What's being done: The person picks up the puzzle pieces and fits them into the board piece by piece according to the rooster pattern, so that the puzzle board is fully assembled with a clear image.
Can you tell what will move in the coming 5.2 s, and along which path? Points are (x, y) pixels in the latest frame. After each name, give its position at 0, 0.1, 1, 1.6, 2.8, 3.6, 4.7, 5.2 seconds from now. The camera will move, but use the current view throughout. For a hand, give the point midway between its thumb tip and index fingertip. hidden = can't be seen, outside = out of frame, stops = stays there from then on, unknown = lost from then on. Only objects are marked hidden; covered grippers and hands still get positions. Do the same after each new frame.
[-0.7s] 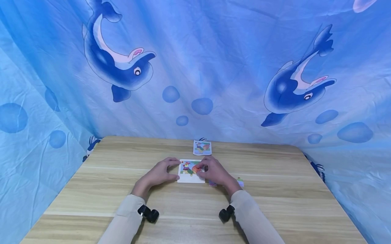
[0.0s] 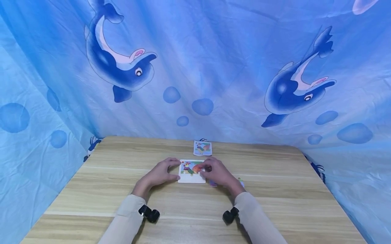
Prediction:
lavender corner puzzle piece: (213, 183) (213, 183) (213, 183) (212, 183) (197, 178) (185, 177) stops
right hand: (195, 172) (198, 173) (213, 186) (213, 186) (196, 181) (185, 178) (181, 178) (180, 178)

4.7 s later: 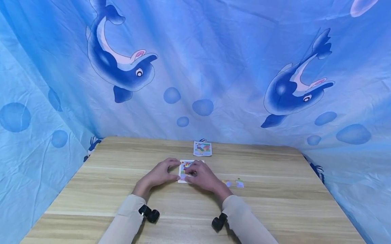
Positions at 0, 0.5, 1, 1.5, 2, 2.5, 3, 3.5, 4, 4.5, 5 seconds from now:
yellow and lavender puzzle piece: (228, 183) (228, 183) (228, 183) (228, 183) (228, 183) (228, 183) (227, 184) (226, 184) (225, 182) (211, 176) (195, 177)
right hand: (181, 178) (180, 178) (180, 178) (180, 178) (196, 179) (222, 185) (226, 187) (226, 187) (224, 184) (210, 179) (195, 178)

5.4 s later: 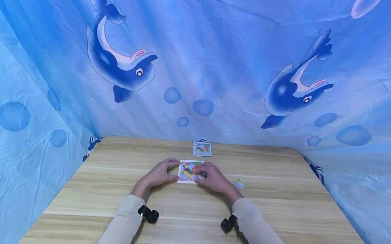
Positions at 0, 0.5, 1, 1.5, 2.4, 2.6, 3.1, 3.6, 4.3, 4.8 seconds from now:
lavender and green puzzle piece: (239, 184) (239, 184) (239, 184) (239, 184) (239, 184) (239, 184) (240, 185) (240, 185) (240, 184) (232, 181)
right hand: (190, 179) (190, 179) (189, 179) (187, 179) (187, 179) (196, 177) (229, 181) (239, 187) (239, 187) (232, 184)

